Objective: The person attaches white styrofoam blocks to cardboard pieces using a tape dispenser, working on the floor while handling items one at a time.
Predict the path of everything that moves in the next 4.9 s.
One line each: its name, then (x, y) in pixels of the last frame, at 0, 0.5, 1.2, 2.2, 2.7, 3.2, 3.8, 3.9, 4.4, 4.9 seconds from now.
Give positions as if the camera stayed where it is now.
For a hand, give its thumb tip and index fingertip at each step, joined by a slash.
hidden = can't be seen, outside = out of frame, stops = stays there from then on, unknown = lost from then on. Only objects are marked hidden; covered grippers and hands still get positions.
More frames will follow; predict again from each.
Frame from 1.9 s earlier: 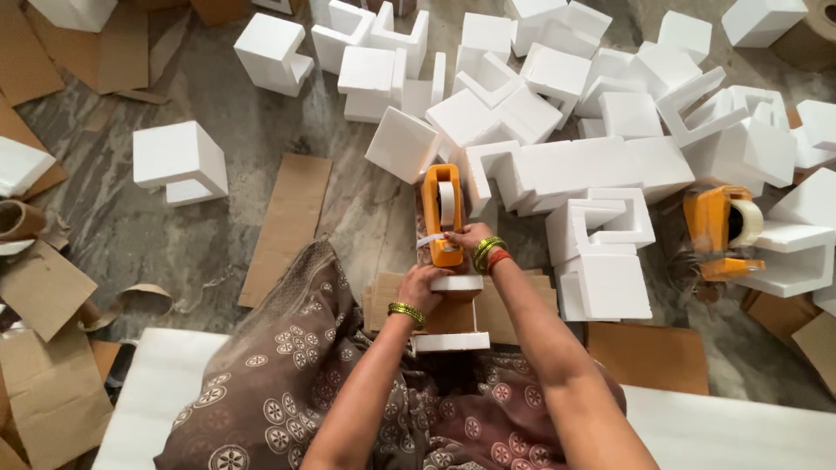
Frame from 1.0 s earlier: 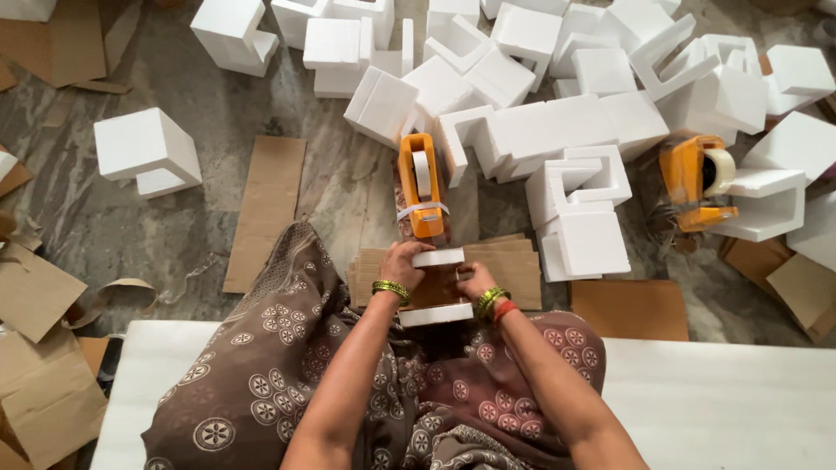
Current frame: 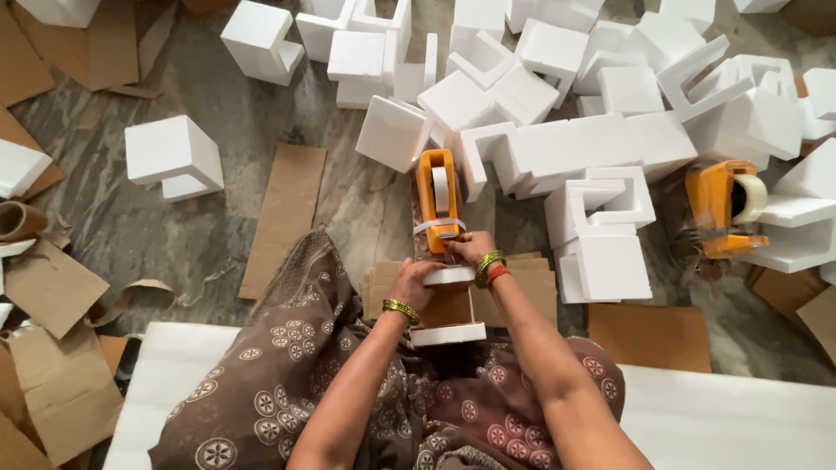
cardboard-lined styrofoam block: (447, 307) (449, 305) (466, 293) (465, 298) (475, 309) (466, 302) (477, 307) (476, 310) (469, 296) (465, 287)
left hand: (428, 286)/(442, 267) (423, 289)/(434, 270) (438, 276)/(443, 257) (450, 281)/(452, 260) (436, 291)/(448, 272) (435, 282)/(441, 266) (443, 288)/(444, 267) (449, 289)/(446, 270) (446, 286)/(448, 265) (447, 271)/(443, 254)
right hand: (445, 245)/(449, 250) (446, 264)/(454, 266) (445, 220)/(452, 229) (465, 297)/(466, 289) (453, 240)/(457, 248) (454, 245)/(462, 243) (459, 272)/(463, 255) (477, 291)/(468, 266) (514, 278)/(506, 254) (448, 217)/(453, 223)

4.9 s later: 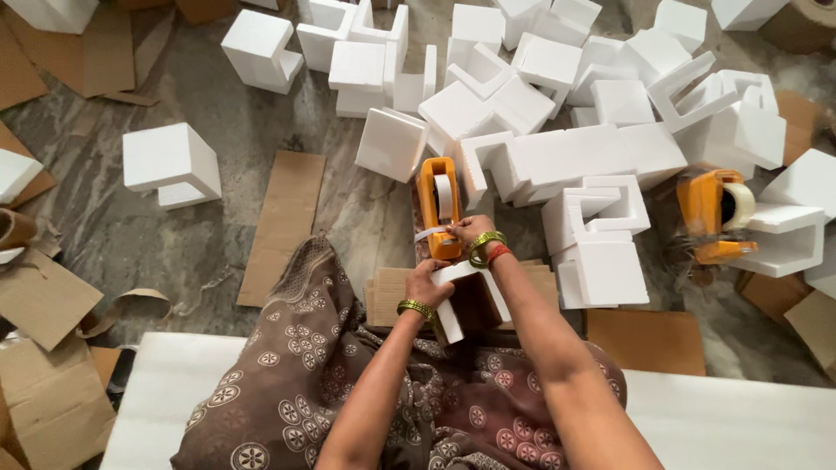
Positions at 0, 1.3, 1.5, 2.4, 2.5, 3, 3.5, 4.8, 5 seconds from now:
cardboard-lined styrofoam block: (468, 299) (469, 296) (458, 300) (466, 324) (472, 328) (474, 344) (456, 341) (458, 308) (493, 305)
left hand: (449, 283)/(444, 265) (445, 289)/(446, 267) (444, 289)/(446, 266) (448, 306)/(444, 289) (452, 310)/(448, 292) (455, 325)/(451, 303) (448, 326)/(442, 305) (430, 299)/(422, 279) (454, 292)/(446, 268)
right hand: (448, 227)/(453, 232) (460, 292)/(461, 281) (468, 311)/(456, 309) (449, 270)/(464, 263) (450, 279)/(467, 268) (497, 287)/(502, 275) (451, 306)/(447, 291) (490, 340)/(478, 328) (518, 353)/(552, 305)

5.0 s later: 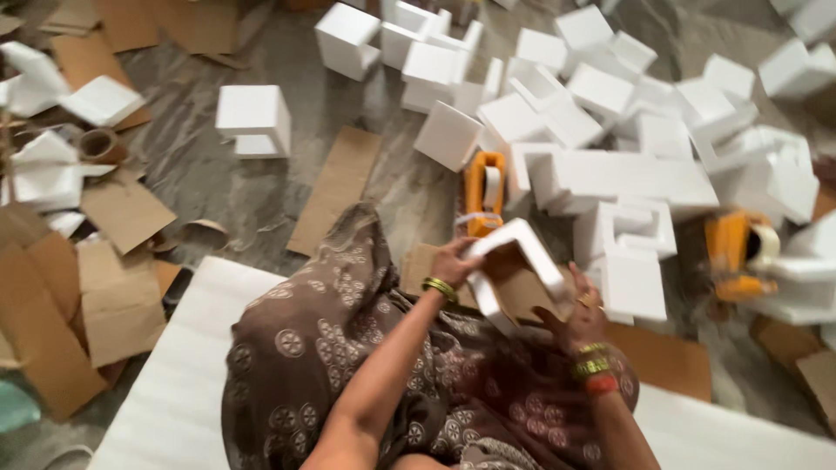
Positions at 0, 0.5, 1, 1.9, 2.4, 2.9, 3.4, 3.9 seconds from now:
cardboard-lined styrofoam block: (515, 274) (529, 263) (533, 264) (438, 102) hidden hidden hidden hidden
left hand: (482, 257)/(477, 238) (478, 236)/(479, 239) (482, 241)/(479, 241) (405, 235)/(393, 224) (427, 249)/(431, 233) (409, 259)/(417, 249) (424, 275)/(394, 241) (542, 427)/(550, 395)
right hand: (533, 308)/(569, 267) (558, 265)/(581, 241) (559, 263)/(585, 236) (455, 18)/outside (568, 64)/(596, 20) (720, 436)/(741, 408) (696, 463)/(713, 437) outside/(515, 468)

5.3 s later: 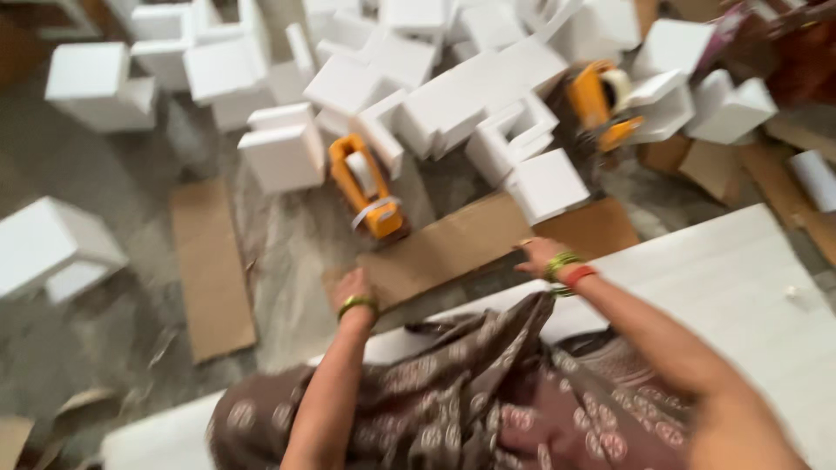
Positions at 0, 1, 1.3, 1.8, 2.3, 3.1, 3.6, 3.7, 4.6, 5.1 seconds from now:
white U-shaped styrofoam block: (55, 251) (55, 251) (55, 251) (55, 251) (55, 251) (50, 241) (57, 254) (68, 254) (366, 297) (492, 242)
stack of cardboard strips: (438, 253) (424, 258) (424, 255) (419, 263) (427, 272) stops
left hand: (372, 285)/(363, 274) (376, 270)/(328, 266) (375, 274)/(325, 267) (372, 272)/(323, 274) (350, 253)/(314, 241) (95, 245)/(73, 250) (102, 259)/(93, 259) (108, 260)/(102, 260) (342, 321)/(348, 313) (418, 333)/(420, 319)
right hand: (516, 269)/(514, 245) (475, 237)/(506, 211) (478, 236)/(503, 207) (465, 223)/(490, 188) (465, 243)/(481, 205) (388, 305)/(361, 294) (386, 311)/(362, 298) (386, 312)/(362, 297) (435, 289)/(423, 232) (466, 259)/(489, 236)

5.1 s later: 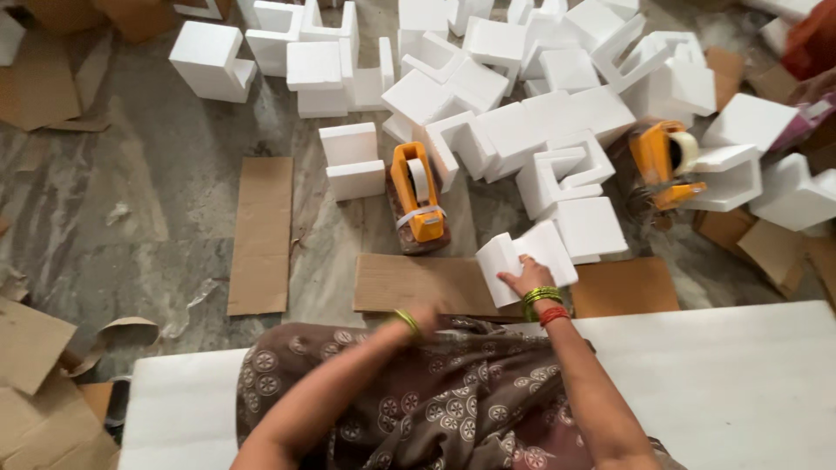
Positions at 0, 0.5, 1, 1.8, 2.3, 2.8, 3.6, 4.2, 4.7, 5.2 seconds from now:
white U-shaped styrofoam block: (526, 262) (515, 267) (480, 275) (463, 279) (446, 274) (451, 282) (452, 280) (445, 272) (444, 277) (431, 282)
tan cardboard strip: (441, 285) (440, 287) (427, 280) (437, 287) (464, 272) (475, 277) (444, 312) (446, 304) hidden hidden
left hand: (436, 336)/(439, 324) (387, 285)/(372, 270) (386, 273)/(365, 250) (436, 267)/(423, 255) (431, 267)/(420, 237) (438, 272)/(425, 240) (436, 282)/(422, 253) (437, 305)/(435, 258) (437, 312)/(444, 252) (434, 318)/(447, 250)
right hand: (497, 275)/(523, 258) (474, 270)/(493, 268) (434, 281)/(457, 267) (417, 295)/(438, 273) (443, 279)/(443, 272) (513, 277)/(529, 269) (477, 287)/(484, 257) (456, 248)/(433, 236) (465, 259)/(463, 244) (615, 271)/(615, 273)

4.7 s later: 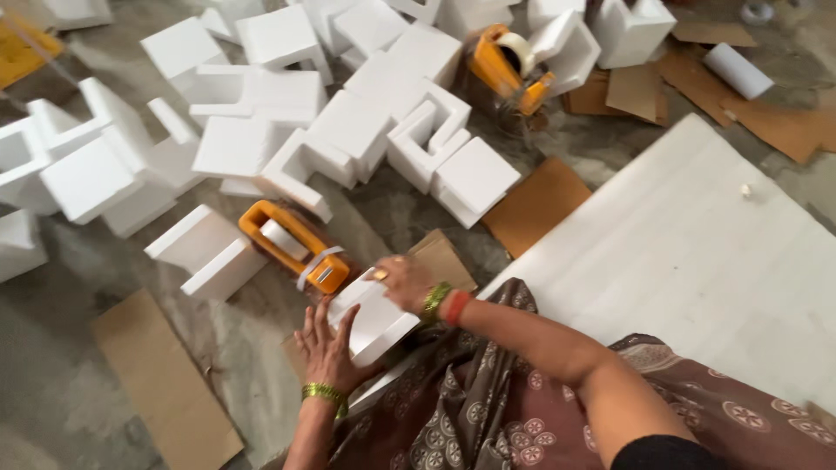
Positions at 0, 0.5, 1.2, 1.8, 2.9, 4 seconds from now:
white U-shaped styrofoam block: (375, 315) (372, 318) (372, 319) (373, 318) (359, 354) (395, 329)
orange-brown cardboard piece: (537, 206) (537, 206) (539, 208) (531, 205) (378, 330) (387, 332)
left hand: (382, 369)/(355, 306) (384, 374)/(357, 301) (383, 373)/(359, 305) (385, 371)/(362, 302) (349, 323)/(303, 296) (362, 317)/(356, 311)
right hand: (382, 293)/(371, 280) (525, 207)/(526, 206) (530, 200)/(517, 187) (553, 191)/(551, 199) (395, 310)/(398, 305) (391, 332)/(396, 322)

